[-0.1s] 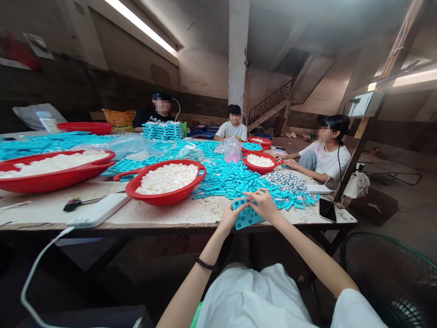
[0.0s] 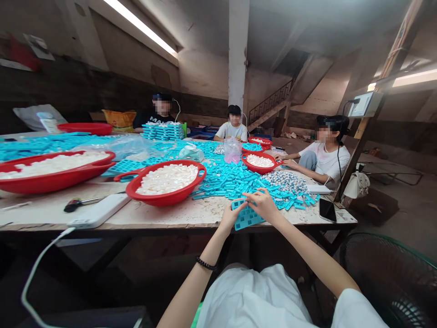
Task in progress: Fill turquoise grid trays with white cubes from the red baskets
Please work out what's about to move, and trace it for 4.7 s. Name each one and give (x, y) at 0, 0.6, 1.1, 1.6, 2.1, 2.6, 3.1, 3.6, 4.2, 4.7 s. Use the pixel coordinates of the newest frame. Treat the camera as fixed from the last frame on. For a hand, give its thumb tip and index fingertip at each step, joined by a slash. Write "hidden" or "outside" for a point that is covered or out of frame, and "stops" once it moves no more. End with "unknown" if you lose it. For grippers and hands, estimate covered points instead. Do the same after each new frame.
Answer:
turquoise grid tray: (248, 214) (247, 216) (245, 222) (243, 227) (251, 216) (246, 216) (248, 216) (248, 219) stops
small white cube: hidden hidden hidden (182, 172) (242, 187) (247, 202) (247, 201) hidden hidden hidden
right hand: (248, 203)/(240, 195) (247, 203)/(239, 195) (187, 182)/(182, 181) (185, 175)/(180, 175) (241, 188)/(240, 188) (246, 203)/(246, 201) (245, 204)/(245, 202) (247, 207)/(246, 206) stops

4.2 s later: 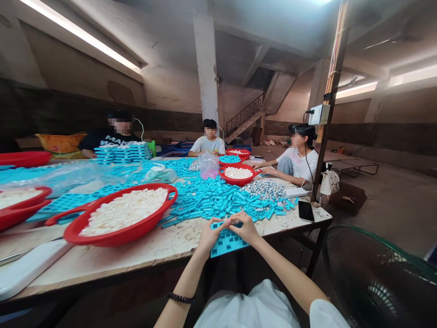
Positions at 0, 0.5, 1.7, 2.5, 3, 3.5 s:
small white cube with dark marking: hidden hidden (257, 199) (259, 190) (219, 220) (219, 223)
left hand: (230, 219)/(223, 224) (230, 223)/(228, 218) (228, 220)/(223, 221) (223, 217)/(223, 221) (221, 217)/(223, 218) (218, 217)/(220, 219)
right hand: (227, 226)/(227, 224) (228, 226)/(227, 224) (259, 199)/(254, 200) (257, 190)/(258, 189) (217, 222)/(218, 221) (220, 224)/(218, 223)

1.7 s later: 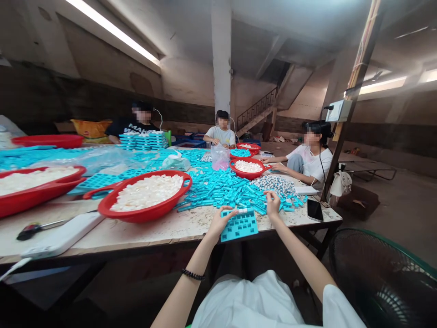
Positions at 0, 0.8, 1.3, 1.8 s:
small white cube with dark marking: (266, 193) (269, 184) (230, 209) (230, 212)
left hand: (239, 210)/(233, 210) (233, 206)/(233, 210) (232, 206)/(233, 207) (229, 206)/(231, 208)
right hand: (269, 193)/(263, 193) (267, 184)/(268, 183) (228, 211)/(229, 209) (230, 213)/(229, 212)

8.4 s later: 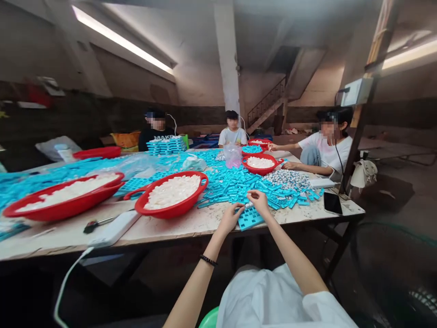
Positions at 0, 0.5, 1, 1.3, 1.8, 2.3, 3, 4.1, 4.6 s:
small white cube: (249, 194) (251, 199) (247, 200) (245, 198) (242, 208) (241, 209) hidden hidden hidden
left hand: (244, 208)/(246, 208) (245, 211)/(246, 209) (243, 210)/(244, 206) (237, 209)/(241, 206) (236, 210)/(242, 207) (233, 210)/(241, 207) (248, 218)/(246, 207) (258, 231)/(247, 209) (258, 230)/(249, 212)
right hand: (247, 194)/(247, 193) (250, 196)/(253, 194) (244, 200)/(247, 196) (244, 200)/(243, 195) (240, 210)/(240, 207) (240, 212)/(240, 208) (242, 213)/(241, 206) (244, 214)/(242, 210) (243, 215)/(241, 210)

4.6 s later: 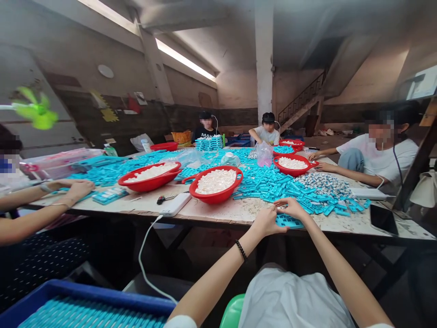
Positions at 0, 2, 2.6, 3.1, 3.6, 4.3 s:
turquoise grid tray: (288, 220) (278, 216) (283, 217) (258, 213) stops
small hammer with black handle: (175, 197) (215, 191) (311, 199) (294, 209) (282, 203) (282, 208)
left hand: (289, 229)/(281, 209) (202, 203)/(205, 203) (282, 235)/(287, 224) (258, 213)/(263, 206) (253, 208)/(260, 201) (253, 207)/(260, 202)
right hand: (275, 211)/(273, 206) (271, 201)/(273, 182) (310, 202)/(316, 213) (296, 214)/(300, 223) (282, 210)/(285, 216) (283, 212)/(287, 218)

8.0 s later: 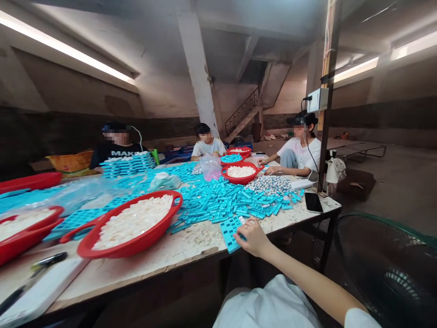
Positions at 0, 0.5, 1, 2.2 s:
turquoise grid tray: (234, 233) (250, 228) (252, 221) (253, 240)
right hand: (234, 235)/(237, 238) (265, 198)/(263, 202) (268, 192)/(267, 191) (256, 215)/(256, 213)

